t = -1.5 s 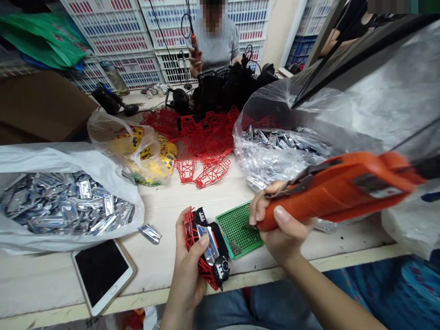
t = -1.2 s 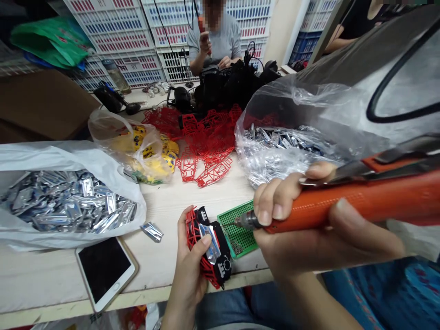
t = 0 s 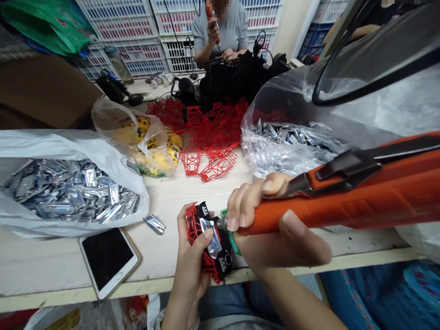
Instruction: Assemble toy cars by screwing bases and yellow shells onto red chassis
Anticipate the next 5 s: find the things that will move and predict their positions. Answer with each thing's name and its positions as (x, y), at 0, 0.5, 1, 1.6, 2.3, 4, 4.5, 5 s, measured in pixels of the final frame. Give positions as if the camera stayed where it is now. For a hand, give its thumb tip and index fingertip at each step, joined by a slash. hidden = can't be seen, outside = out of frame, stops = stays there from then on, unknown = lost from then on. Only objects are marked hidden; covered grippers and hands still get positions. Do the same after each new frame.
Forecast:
red and black toy car chassis: (208, 242) (211, 240) (211, 240) (210, 239) (206, 239) hidden hidden (182, 228)
orange electric screwdriver: (347, 192) (380, 185) (369, 185) (368, 216) (347, 222) (372, 94) stops
right hand: (274, 211)/(263, 198) (321, 196)/(311, 178) (300, 199)/(293, 185) (354, 207)/(325, 213) (316, 254)/(282, 235) outside unknown

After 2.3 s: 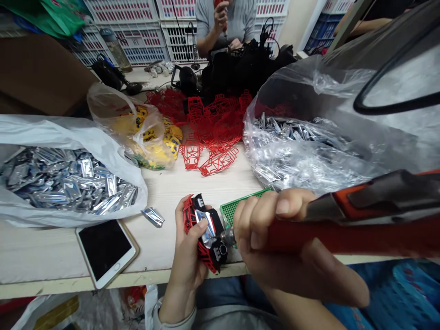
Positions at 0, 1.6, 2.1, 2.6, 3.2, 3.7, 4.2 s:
red and black toy car chassis: (205, 233) hidden hidden (181, 221) (186, 244) (228, 267) (230, 245)
orange electric screwdriver: (357, 220) (389, 86) stops
orange-yellow hood shell with blue markings: hidden hidden hidden hidden (230, 215) (259, 219) (245, 213)

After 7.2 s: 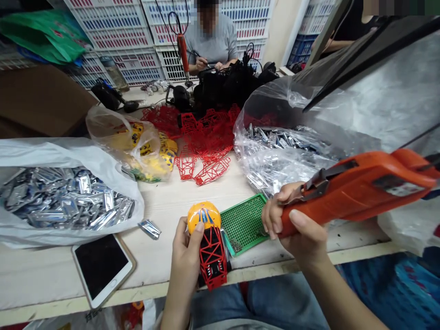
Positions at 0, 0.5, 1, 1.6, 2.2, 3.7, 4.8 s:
orange electric screwdriver: (354, 191) (354, 194) (362, 207) (356, 219) (307, 197) (331, 205) (288, 162)
right hand: (290, 209)/(283, 201) (290, 211)/(284, 202) (290, 218)/(285, 206) (342, 226)/(328, 208) (252, 198)/(258, 197) (322, 201)/(304, 199) (240, 173)/(235, 166)

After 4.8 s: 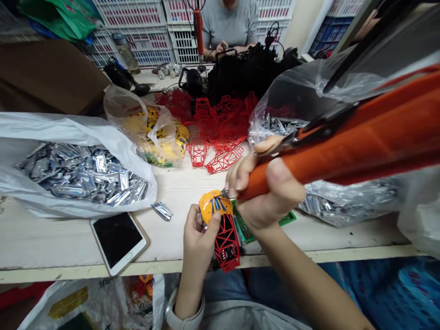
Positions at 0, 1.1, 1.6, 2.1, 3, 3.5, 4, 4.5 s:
red and black toy car chassis: (223, 237) (222, 234) (223, 233) (222, 233) (216, 241) (212, 247) stops
orange electric screwdriver: (344, 142) (380, 204) (358, 210) (312, 191) (342, 157) (382, 154) (398, 143) (365, 113)
left hand: (217, 210)/(210, 215) (195, 204)/(208, 215) (204, 202)/(210, 219) (202, 201)/(212, 216) unknown
right hand: (280, 155)/(268, 149) (327, 209)/(315, 195) unknown

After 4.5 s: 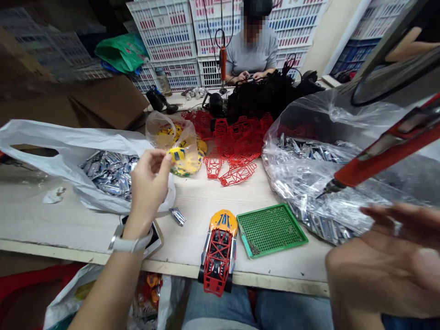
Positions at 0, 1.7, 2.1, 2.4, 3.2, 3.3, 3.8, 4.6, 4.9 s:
red and black toy car chassis: (219, 253) (220, 251) (220, 251) (224, 249) (228, 246) stops
orange electric screwdriver: (388, 148) (388, 148) (388, 148) (388, 148) (367, 169) (369, 169) (359, 172) (313, 169) (302, 166)
small yellow and blue roof piece: (177, 154) (221, 243) (221, 241) (223, 240) stops
left hand: (171, 155)/(169, 155) (236, 277)/(218, 222) (214, 243)/(217, 224) (217, 238)/(217, 225) (220, 234)/(218, 224) (220, 233)/(217, 223) (221, 235)/(215, 226) (223, 237)/(213, 225) (223, 238)/(213, 227)
right hand: (303, 212)/(309, 178) (227, 247)/(218, 234) (227, 242)/(220, 227) (279, 177)/(281, 171) (296, 185)/(297, 181) (295, 184)/(300, 178) (291, 187)/(294, 183) (240, 196)/(245, 189) (230, 200)/(238, 193)

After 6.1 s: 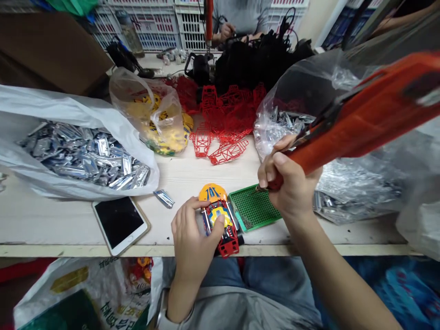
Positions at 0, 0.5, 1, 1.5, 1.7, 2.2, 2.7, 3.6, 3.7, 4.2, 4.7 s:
red and black toy car chassis: (221, 224) (220, 223) (219, 220) (218, 219) (217, 219) (217, 219) (198, 210) (199, 209) stops
orange electric screwdriver: (357, 117) (328, 130) (348, 139) (315, 152) (306, 143) (362, 153) (394, 146) (390, 155) (378, 151) (310, 107) (224, 85)
orange-yellow hood shell with blue markings: (212, 193) (209, 194) (206, 191) (205, 192) (205, 192) (204, 193) (180, 190) (190, 233) (196, 231) (201, 227) (201, 227)
small yellow and blue roof piece: (219, 216) (218, 216) (216, 213) (215, 212) (215, 212) (214, 212) (193, 204) (198, 206) (201, 206) (202, 202) (201, 202)
left hand: (213, 214)/(206, 205) (212, 213)/(204, 206) (210, 210)/(202, 205) (210, 209)/(202, 204) (208, 208)/(202, 204) (208, 210)/(200, 205) (193, 204)/(191, 188) (197, 222)/(182, 205) (200, 220)/(186, 199) (203, 220)/(205, 199) (204, 219)/(204, 200)
right hand: (271, 153)/(279, 147) (260, 158)/(262, 155) (284, 153)/(292, 152) (239, 182)/(248, 174) (217, 188)/(234, 184) (297, 159)/(306, 151) (308, 162)/(316, 160) (325, 150)/(343, 147) (290, 157)/(306, 152) (224, 144)/(228, 143) (169, 156)/(189, 153)

